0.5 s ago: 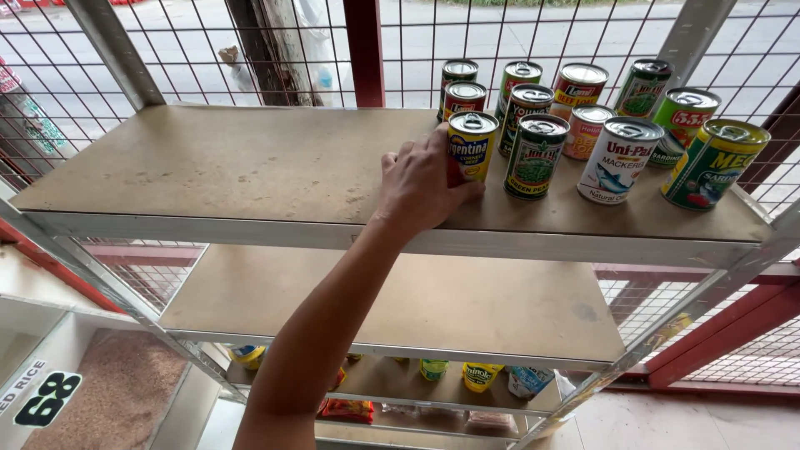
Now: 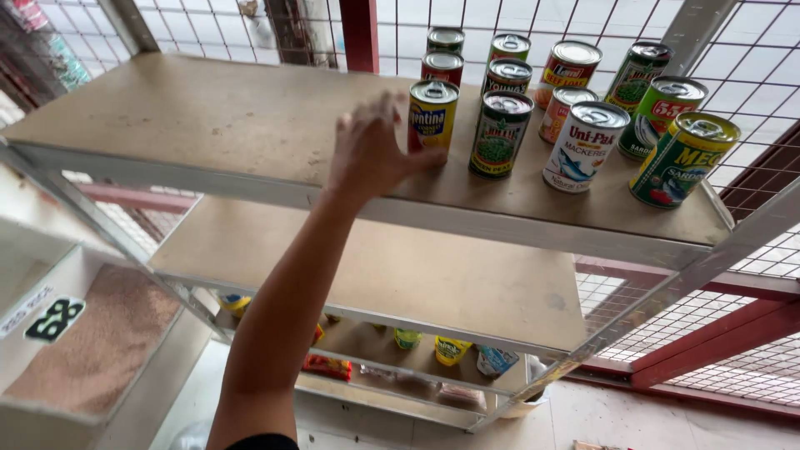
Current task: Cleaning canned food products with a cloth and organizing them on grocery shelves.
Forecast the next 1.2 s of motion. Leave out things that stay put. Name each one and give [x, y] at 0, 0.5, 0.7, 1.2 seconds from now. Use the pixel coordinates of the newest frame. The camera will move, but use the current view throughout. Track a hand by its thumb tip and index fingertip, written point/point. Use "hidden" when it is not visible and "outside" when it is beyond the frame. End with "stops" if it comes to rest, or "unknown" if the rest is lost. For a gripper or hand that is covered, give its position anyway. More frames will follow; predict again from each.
grey cleaning cloth: hidden outside outside [525, 432]
left hand: [445, 152]/[401, 103] [341, 435]/[334, 439] outside outside

